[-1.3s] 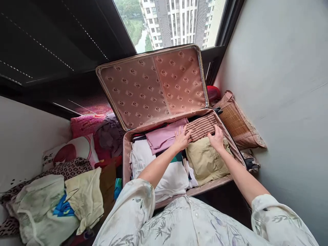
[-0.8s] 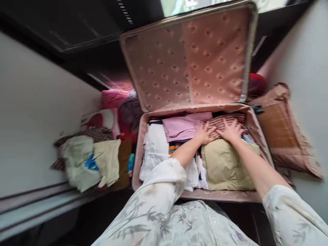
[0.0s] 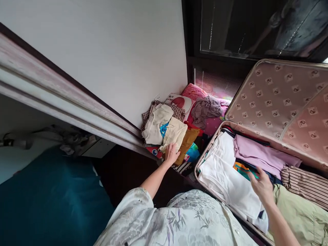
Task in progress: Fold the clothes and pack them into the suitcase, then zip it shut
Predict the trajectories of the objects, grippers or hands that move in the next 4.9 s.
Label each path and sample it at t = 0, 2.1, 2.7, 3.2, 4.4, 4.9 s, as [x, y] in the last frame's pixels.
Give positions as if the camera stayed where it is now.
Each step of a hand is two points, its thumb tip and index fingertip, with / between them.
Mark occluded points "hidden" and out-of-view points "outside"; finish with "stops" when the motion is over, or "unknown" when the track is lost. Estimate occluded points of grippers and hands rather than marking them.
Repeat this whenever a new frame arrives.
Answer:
pale yellow folded garment: [174, 134] [312, 189] [304, 186] [302, 185] [298, 183] [298, 183]
mustard buttoned shirt: [188, 143] [188, 143] [188, 143] [181, 143] [178, 143] [178, 143]
left hand: [178, 150]/[177, 144] [250, 188]/[269, 187] [198, 159]/[201, 154] [171, 149]/[168, 144] [152, 127]/[148, 125] [162, 129]/[161, 126]

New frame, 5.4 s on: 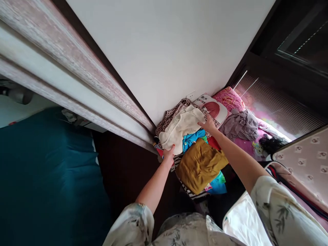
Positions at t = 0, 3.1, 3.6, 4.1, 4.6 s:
off-white folded garment: [180, 127] [296, 207] [291, 204] [304, 219] [266, 243]
pink leaf-print folded garment: hidden [268, 203] [292, 207] stops
right hand: [199, 124]/[203, 116] [315, 234]/[317, 233] [311, 235]/[324, 236] unknown

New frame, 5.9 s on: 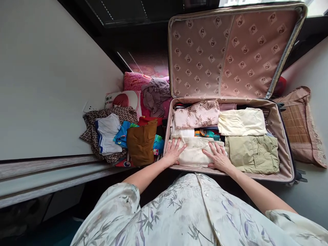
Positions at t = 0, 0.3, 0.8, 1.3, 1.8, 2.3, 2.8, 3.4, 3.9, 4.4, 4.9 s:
off-white folded garment: [196, 152] [172, 154] stops
mustard buttoned shirt: [141, 143] [141, 143] [141, 143] [141, 146] [150, 145] [150, 123] [202, 138] [201, 138] [202, 139] [207, 155] [206, 167]
left hand: [176, 165]/[186, 146] [186, 165]/[186, 144] [161, 150]/[160, 143] [130, 151]/[129, 149] [163, 160]/[167, 158] [117, 141]/[121, 131] [180, 156]/[184, 155] [185, 130]/[182, 124] [186, 131]/[186, 127] [181, 198]/[191, 181] [183, 214]/[188, 197]
right hand: [210, 165]/[204, 152] [204, 152]/[203, 140] [196, 135]/[197, 126] [194, 133]/[196, 123] [155, 141]/[159, 132] [159, 110]/[163, 102] [223, 157]/[226, 152] [215, 134]/[218, 131] [217, 135]/[217, 133] [236, 206]/[228, 194] [232, 221]/[229, 219]

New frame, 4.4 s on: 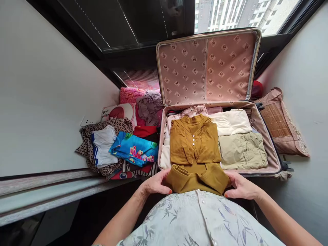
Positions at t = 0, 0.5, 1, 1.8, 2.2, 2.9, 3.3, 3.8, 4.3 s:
mustard buttoned shirt: [195, 152] [196, 165] [196, 158] [193, 157] [193, 153] [195, 148] [191, 156] [193, 157] [197, 153]
left hand: [172, 193]/[183, 179] [178, 213]/[183, 198] [180, 200]/[186, 198] [177, 185]/[185, 185] [180, 186]/[178, 184] [189, 186]/[188, 178] [189, 193]/[190, 180] [185, 193]/[189, 191] [188, 200]/[190, 191]
right hand: [224, 196]/[218, 188] [225, 215]/[223, 214] [219, 199]/[216, 197] [183, 186]/[185, 187] [191, 185]/[194, 187] [180, 141]/[184, 137] [181, 146]/[184, 136] [202, 209]/[196, 206] [208, 206]/[199, 197]

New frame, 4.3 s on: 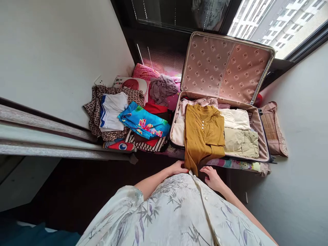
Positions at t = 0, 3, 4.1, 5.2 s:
left hand: [190, 172]/[191, 168] [173, 158]/[173, 157] [179, 169]/[178, 167] [206, 141]/[205, 130]
right hand: [207, 179]/[199, 172] [200, 105]/[201, 103] unknown

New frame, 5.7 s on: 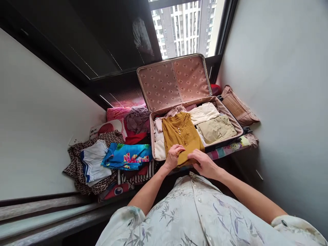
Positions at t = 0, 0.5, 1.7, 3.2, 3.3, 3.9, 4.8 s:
mustard buttoned shirt: [182, 137] [184, 136] [175, 147] [183, 141] [184, 141] [184, 139] [180, 140]
right hand: [195, 162]/[187, 160] [163, 158]/[158, 158] [203, 160]/[204, 168] [196, 133]/[197, 129] [196, 133]/[197, 128] [188, 122]/[186, 120] [191, 127]/[188, 128]

